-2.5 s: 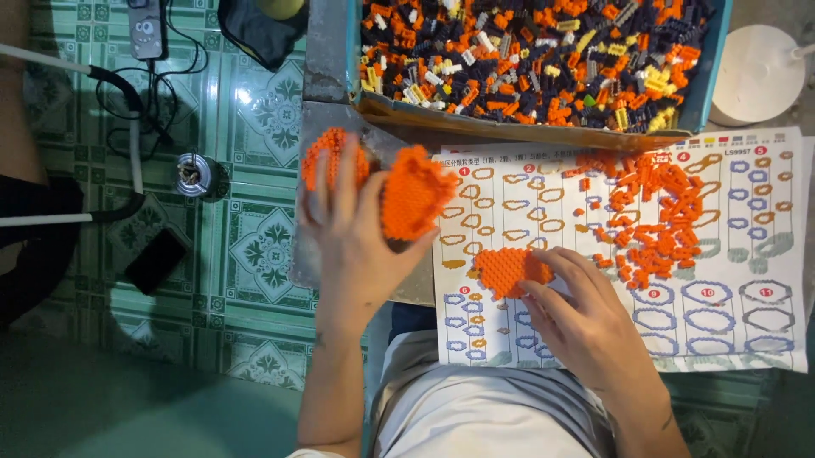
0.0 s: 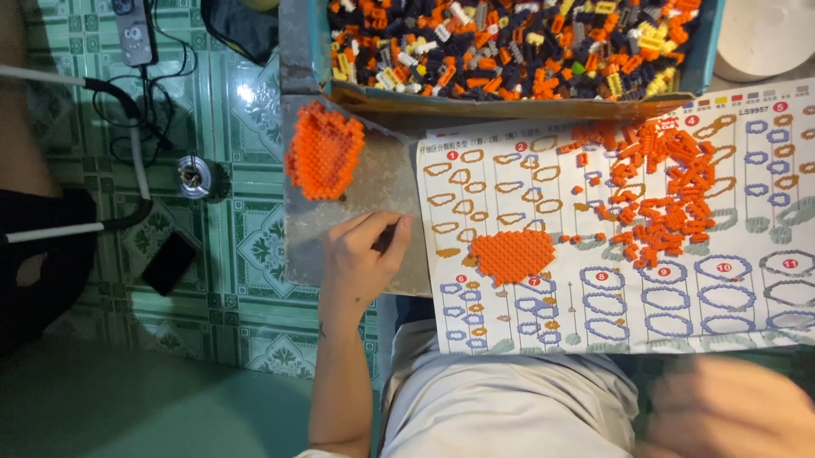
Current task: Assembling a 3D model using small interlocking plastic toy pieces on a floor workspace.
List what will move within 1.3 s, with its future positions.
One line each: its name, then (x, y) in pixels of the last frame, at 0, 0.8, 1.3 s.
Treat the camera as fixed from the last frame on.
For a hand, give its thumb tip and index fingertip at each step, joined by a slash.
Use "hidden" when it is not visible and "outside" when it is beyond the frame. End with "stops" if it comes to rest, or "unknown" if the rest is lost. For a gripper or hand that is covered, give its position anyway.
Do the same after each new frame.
flat orange brick plate: (512, 256) (513, 262) (468, 241)
right hand: (606, 417)/(617, 415) (534, 292)/(524, 259) (486, 273)/(479, 241)

